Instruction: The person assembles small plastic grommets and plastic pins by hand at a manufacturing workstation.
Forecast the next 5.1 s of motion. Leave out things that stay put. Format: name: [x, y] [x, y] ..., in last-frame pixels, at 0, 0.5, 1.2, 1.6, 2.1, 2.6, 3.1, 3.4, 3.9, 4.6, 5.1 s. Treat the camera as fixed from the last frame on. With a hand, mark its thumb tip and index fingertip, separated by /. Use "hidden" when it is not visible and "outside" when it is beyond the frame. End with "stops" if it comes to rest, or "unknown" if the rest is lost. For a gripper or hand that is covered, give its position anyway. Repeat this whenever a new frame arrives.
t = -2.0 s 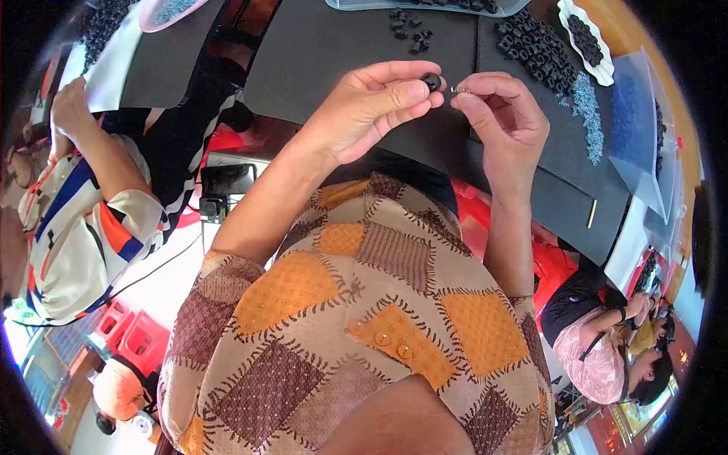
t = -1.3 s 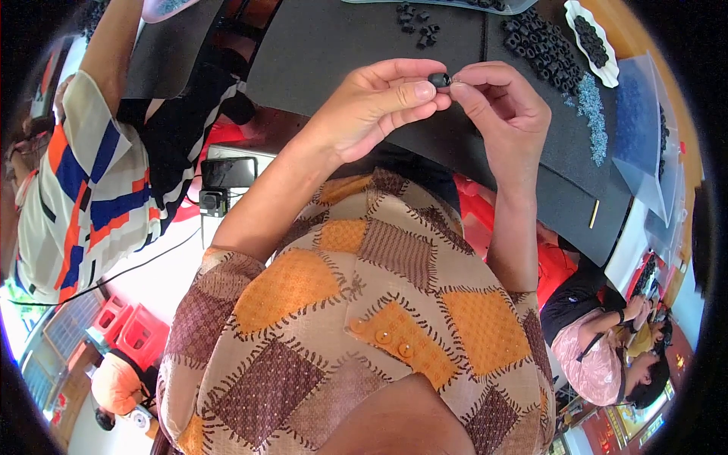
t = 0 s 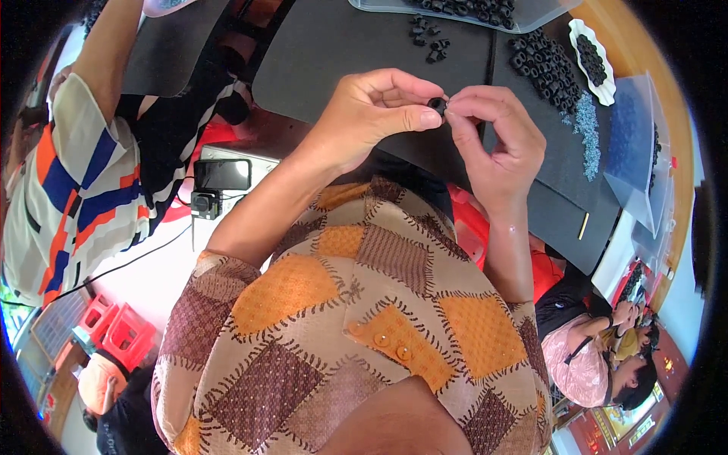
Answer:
black plastic grommet: [437, 106] [425, 91] [419, 76] [441, 90] [448, 98] [443, 102] [427, 100] [427, 103] [431, 110] [441, 99] hidden
small metal spring: [446, 102] [431, 93] [424, 76] hidden hidden hidden hidden hidden hidden hidden hidden
black plastic pin: hidden hidden [471, 75] [469, 104] [463, 103] [454, 106] hidden hidden hidden hidden hidden
left hand: [429, 115]/[434, 93] [409, 100]/[423, 76] [402, 85]/[417, 60] [427, 104]/[437, 73] [436, 108]/[443, 84] [438, 112]/[444, 92] [423, 106]/[429, 90] [428, 109]/[431, 91] [427, 117]/[430, 101] [435, 104]/[434, 92] [488, 121]/[493, 108]
right hand: [450, 113]/[454, 107] [463, 75]/[474, 55] [468, 77]/[467, 67] [463, 112]/[469, 92] [464, 115]/[472, 104] [458, 116]/[464, 111] [430, 107]/[441, 95] [436, 110]/[442, 101] [453, 86]/[461, 75] [484, 43]/outside [591, 139]/[603, 125]

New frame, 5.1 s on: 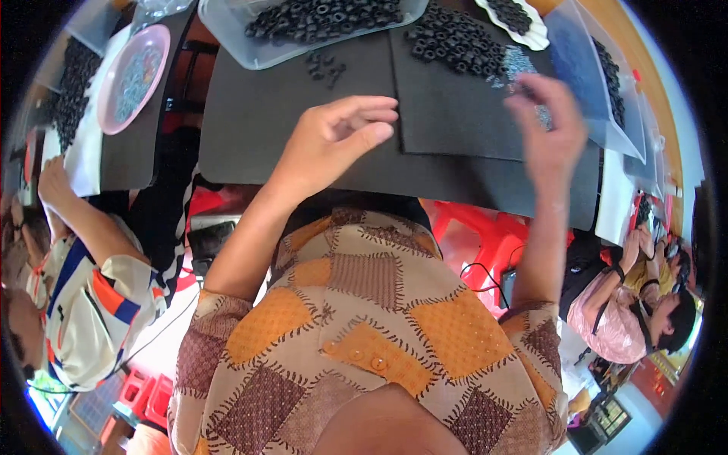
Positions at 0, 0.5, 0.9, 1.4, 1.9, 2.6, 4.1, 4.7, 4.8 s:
left hand: [388, 133]/[396, 115] [381, 129]/[390, 114] [383, 134]/[393, 119] [385, 130]/[395, 115] [416, 60]/[421, 28] [419, 53]/[435, 37] [356, 128]/[359, 110] stops
right hand: [517, 100]/[525, 80] [617, 69]/[628, 60] [452, 1]/outside [459, 41]/[451, 19] [457, 19]/[454, 8] [434, 29]/[434, 24] [520, 101]/[522, 96] [529, 112]/[528, 106] [528, 113]/[527, 105]

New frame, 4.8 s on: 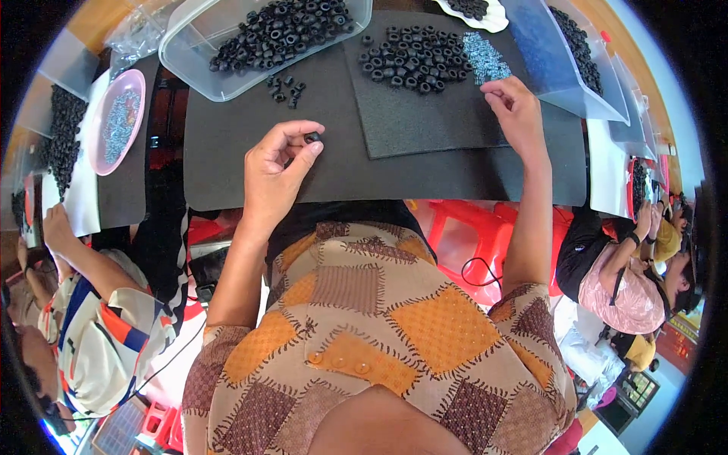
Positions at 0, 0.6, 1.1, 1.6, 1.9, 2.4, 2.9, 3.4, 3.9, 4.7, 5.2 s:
black plastic grommet: [312, 136] [309, 141] [307, 141] [311, 142] [314, 137] [315, 147] [275, 143] [277, 141] [309, 140] stops
small metal spring: [481, 89] [373, 125] [324, 135] [329, 131] [324, 137] [315, 149] [277, 143] [280, 141] hidden hidden hidden
black plastic pin: hidden hidden hidden hidden hidden hidden hidden [325, 97] [328, 133] [317, 140] [317, 141]
left hand: [316, 145]/[316, 129] [306, 153]/[307, 129] [308, 155]/[308, 127] [306, 156]/[306, 127] [300, 146]/[308, 122] [315, 158]/[311, 142] [266, 153]/[274, 134] [266, 154]/[272, 130] [306, 155]/[303, 130] stops
right hand: [489, 95]/[486, 87] [381, 127]/[379, 117] [331, 141]/[329, 129] [335, 135]/[333, 125] [332, 139]/[329, 127] [324, 149]/[320, 140] [315, 106]/[305, 92] [329, 102]/[321, 92] [333, 141]/[332, 125] [322, 147]/[320, 135] [323, 148]/[321, 136]

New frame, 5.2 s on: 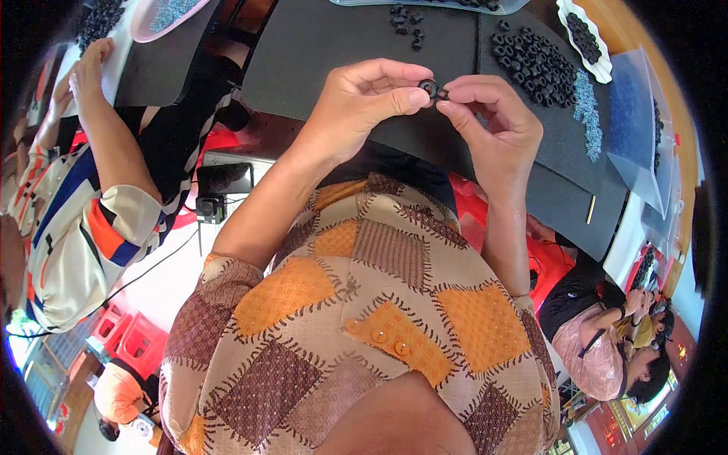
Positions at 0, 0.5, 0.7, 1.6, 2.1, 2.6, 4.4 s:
black plastic grommet: [428, 88] [426, 92] [422, 90] [395, 94] [392, 89] [388, 83] hidden
left hand: [418, 98]/[425, 77] [421, 104]/[426, 77] [416, 104]/[423, 80] [395, 102]/[395, 79] [392, 105]/[392, 88] [389, 97]/[387, 81] [427, 108]/[429, 107]
right hand: [444, 104]/[451, 92] [437, 106]/[446, 98] [432, 103]/[441, 92] [405, 97]/[408, 90] [350, 69]/outside [494, 36]/outside [533, 102]/[541, 96]

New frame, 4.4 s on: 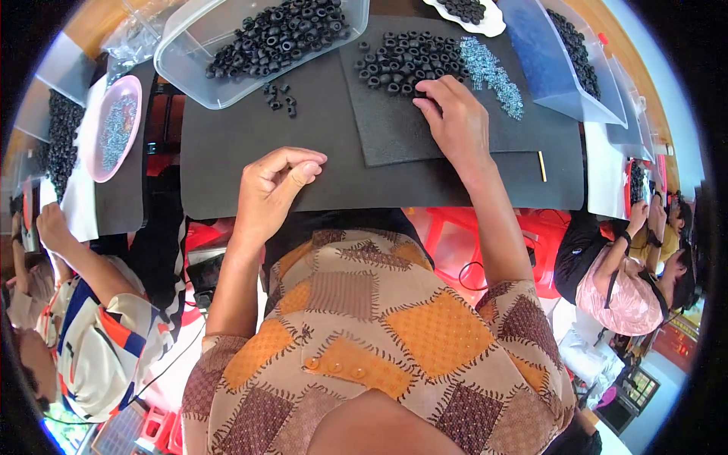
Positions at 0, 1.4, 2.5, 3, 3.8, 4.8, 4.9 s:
black plastic grommet: hidden [305, 148] [302, 144] [299, 151] [294, 161] [291, 149] [293, 149]
small metal spring: hidden [472, 92] [305, 147] [301, 155] hidden hidden hidden
left hand: [313, 165]/[319, 161] [296, 158]/[297, 141] [285, 155]/[295, 129] [292, 162]/[297, 142] [282, 168]/[290, 151] [282, 161]/[284, 136] [284, 161]/[285, 136]
right hand: [419, 101]/[424, 90] [482, 95]/[481, 87] [318, 150]/[314, 143] [313, 158]/[310, 152] [303, 157]/[305, 140] [312, 160]/[307, 147] [312, 162]/[309, 148]

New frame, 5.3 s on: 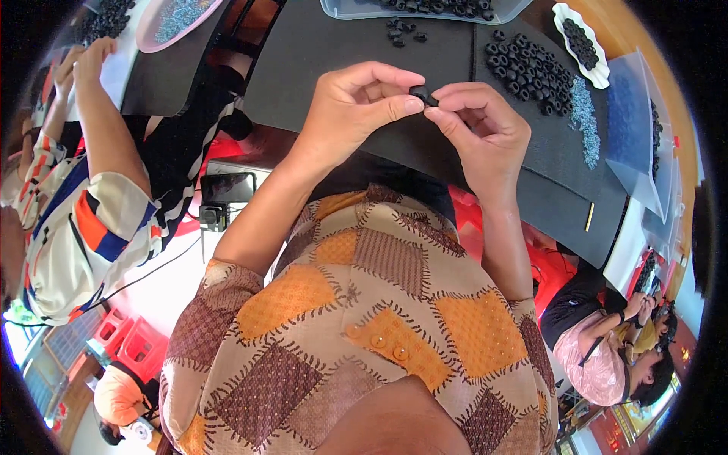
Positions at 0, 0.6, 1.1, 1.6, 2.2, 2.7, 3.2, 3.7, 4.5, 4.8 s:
black plastic grommet: [419, 93] [405, 92] [406, 93] [405, 98] [416, 113] [414, 112] [412, 112] [410, 112] [428, 91] [428, 91]
black plastic pin: [431, 101] [417, 100] [416, 98] hidden hidden hidden hidden hidden hidden hidden
left hand: [416, 106]/[418, 82] [399, 102]/[402, 83] [400, 102]/[403, 82] [398, 107]/[410, 86] [412, 120]/[415, 99] [401, 121]/[403, 111] [397, 118]/[398, 103] [404, 119]/[404, 105] [424, 101]/[435, 96] [419, 99]/[428, 93]
right hand: [429, 113]/[438, 106] [417, 108]/[425, 97] [418, 107]/[423, 97] [411, 105]/[422, 97] [421, 117]/[427, 110] [361, 39]/outside [373, 65]/outside [427, 44]/outside [437, 109]/[446, 93] [439, 108]/[445, 97]

